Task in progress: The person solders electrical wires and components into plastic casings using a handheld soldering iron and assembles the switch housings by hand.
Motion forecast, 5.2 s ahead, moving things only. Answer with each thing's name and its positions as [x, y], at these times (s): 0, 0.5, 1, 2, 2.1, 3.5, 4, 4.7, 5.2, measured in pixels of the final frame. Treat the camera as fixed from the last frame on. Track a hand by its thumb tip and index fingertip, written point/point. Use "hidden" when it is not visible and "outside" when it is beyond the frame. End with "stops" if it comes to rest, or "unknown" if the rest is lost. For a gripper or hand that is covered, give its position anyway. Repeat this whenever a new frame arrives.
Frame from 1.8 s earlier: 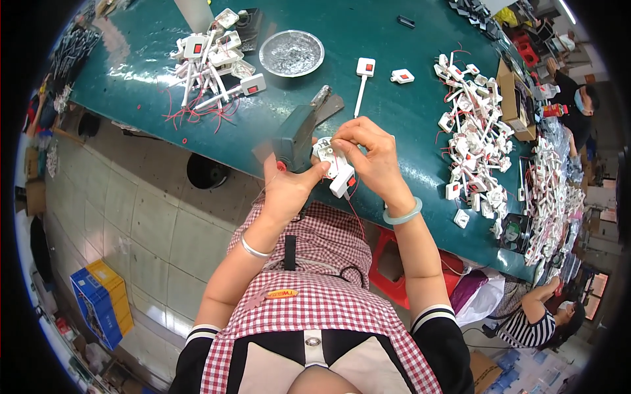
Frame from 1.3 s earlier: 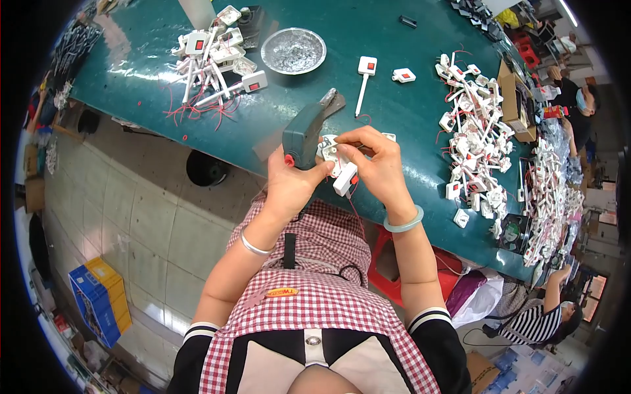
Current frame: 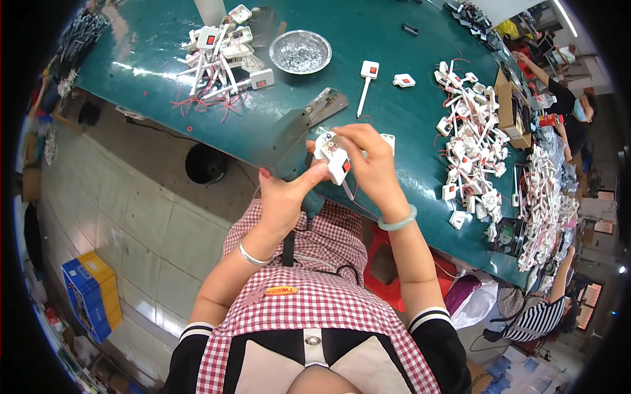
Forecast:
green soldering gun: [286, 146] [292, 133] [307, 115] [308, 117] [305, 118] [266, 186] [270, 207] [278, 214] [272, 215]
white wired switch assembly with stem: [335, 162] [358, 153] [349, 155] [342, 158] stops
left hand: [324, 167]/[312, 144] [325, 157]/[311, 133] [320, 141]/[307, 122] [320, 141]/[310, 123] [319, 143]/[307, 124] [285, 204]/[277, 192] [282, 226]/[276, 211] [285, 229]/[275, 218] [279, 227]/[270, 220]
right hand: [343, 144]/[338, 133] [365, 152]/[359, 129] [359, 164]/[343, 151] [350, 157]/[351, 151] [350, 157]/[351, 151] [338, 155]/[341, 153] stops

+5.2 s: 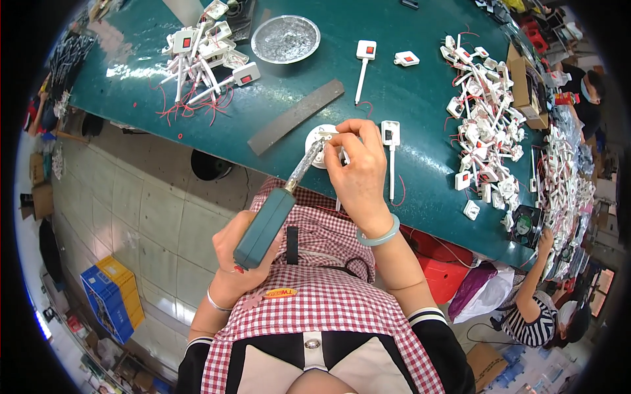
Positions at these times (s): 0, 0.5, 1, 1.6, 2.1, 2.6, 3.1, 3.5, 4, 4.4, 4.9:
green soldering gun: [269, 219] [224, 195] [246, 207] [261, 211] [267, 210] [260, 210] [255, 202] [260, 203] [256, 207] [263, 203] [263, 203]
white wired switch assembly with stem: [340, 155] [314, 132] [321, 144] [340, 151] stops
left hand: [278, 231]/[268, 224] [245, 214]/[229, 195] [260, 221]/[247, 207] [273, 225]/[266, 211] [276, 224]/[268, 215] [272, 227]/[264, 218] [272, 227]/[265, 213] [273, 223]/[265, 215] [269, 223]/[259, 220] [273, 222]/[263, 219] [274, 224]/[265, 219]
right hand: [336, 146]/[338, 146] [320, 142]/[325, 143] [335, 142]/[338, 142] stops

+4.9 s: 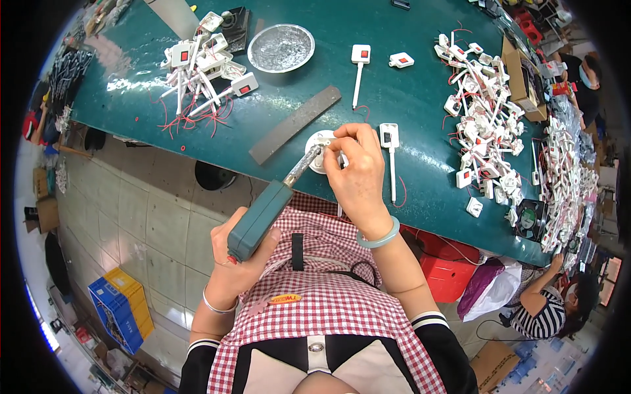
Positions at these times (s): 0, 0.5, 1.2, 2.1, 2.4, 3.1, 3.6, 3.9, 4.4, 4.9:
green soldering gun: [264, 213] [254, 214] [240, 216] [242, 217] [243, 217] [234, 218] [219, 214] [188, 218] [152, 238] [176, 208]
white wired switch assembly with stem: [337, 157] [337, 157] [339, 157] [339, 158] [341, 160] [344, 164] [350, 169] [364, 145] hidden hidden
left hand: [276, 232]/[267, 228] [272, 234]/[264, 224] [261, 236]/[250, 211] [263, 237]/[251, 213] [266, 236]/[255, 213] [259, 237]/[247, 212] [245, 227]/[236, 211] [213, 228]/[201, 213] [178, 237]/[161, 222] [204, 214]/[190, 195]

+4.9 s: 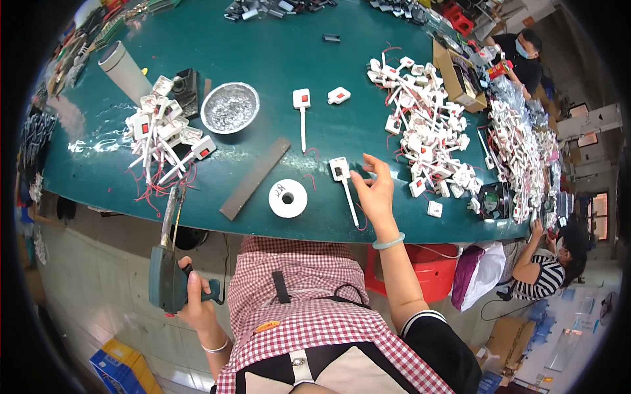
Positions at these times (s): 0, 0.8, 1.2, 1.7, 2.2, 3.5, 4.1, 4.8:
green soldering gun: [165, 271] [189, 264] [186, 265] [182, 260] [182, 260] [192, 256] [191, 260] [200, 257]
white open switch housing with stem: [340, 169] [325, 178] [342, 165] stops
white wired switch assembly with stem: hidden hidden hidden hidden hidden [384, 147] [365, 158] [335, 250]
left hand: [191, 273]/[174, 257] [218, 268]/[198, 247] [215, 269]/[195, 249] [210, 266]/[196, 248] [208, 266]/[193, 248] [220, 264]/[203, 245] [217, 266]/[199, 247] [230, 262]/[215, 244]
right hand: [352, 175]/[364, 156] [318, 195]/[330, 165] [340, 178]/[349, 159] [409, 165]/[417, 156] [470, 172]/[470, 167] [390, 160]/[395, 153] [377, 169]/[377, 162] [350, 218]/[353, 218]

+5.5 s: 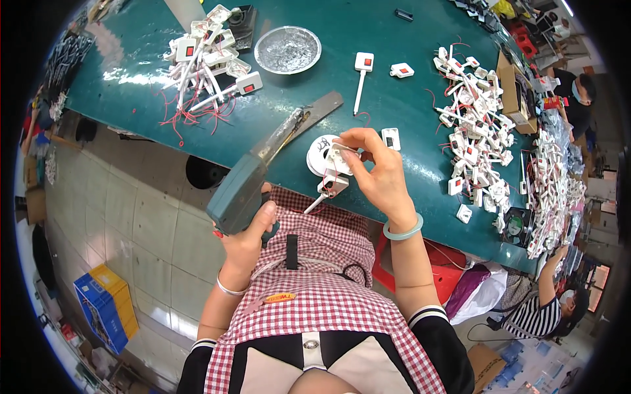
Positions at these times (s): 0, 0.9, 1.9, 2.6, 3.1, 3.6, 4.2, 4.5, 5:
green soldering gun: [242, 187] [237, 188] [243, 188] [311, 134] [328, 128] stops
left hand: [268, 207]/[254, 176] [266, 205]/[252, 179] [271, 202]/[262, 181] [324, 161]/[312, 145] [319, 152]/[318, 128] [319, 149]/[320, 126] [322, 151]/[320, 118] [321, 150]/[322, 119] [319, 148]/[321, 131]
right hand: [348, 153]/[345, 143] [339, 149]/[338, 141] [315, 182]/[326, 179] [333, 178]/[342, 177] [351, 169]/[353, 168] [340, 168]/[344, 167] [340, 192]/[344, 189] [355, 165]/[358, 161] [347, 157]/[350, 153]

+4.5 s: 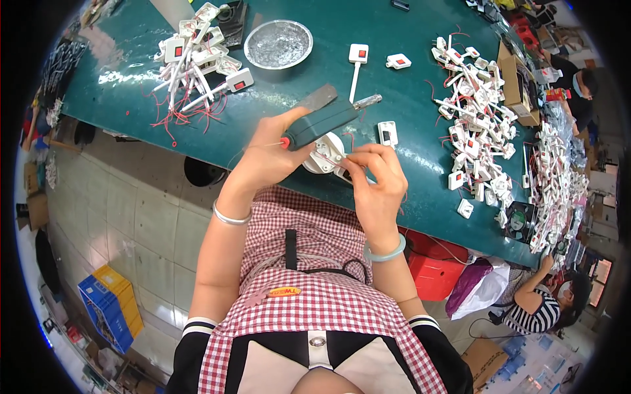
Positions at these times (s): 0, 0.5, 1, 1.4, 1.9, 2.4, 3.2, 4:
green soldering gun: [322, 121] [318, 122] [320, 119] [319, 118] [291, 126] [254, 207] [263, 214] [266, 218]
white wired switch assembly with stem: [339, 165] [338, 163] [340, 163] [341, 158] [332, 159] [328, 160] stops
left hand: [315, 147]/[314, 115] [313, 144]/[314, 127] [313, 145]/[317, 115] [314, 143]/[319, 116] [304, 148]/[300, 132] [275, 222]/[268, 209] [275, 226]/[269, 217] [273, 229]/[265, 222]
right hand: [350, 161]/[353, 157] [342, 153]/[344, 149] [342, 156]/[346, 152] [349, 145]/[349, 139] [330, 159]/[334, 153] [335, 156]/[337, 154] stops

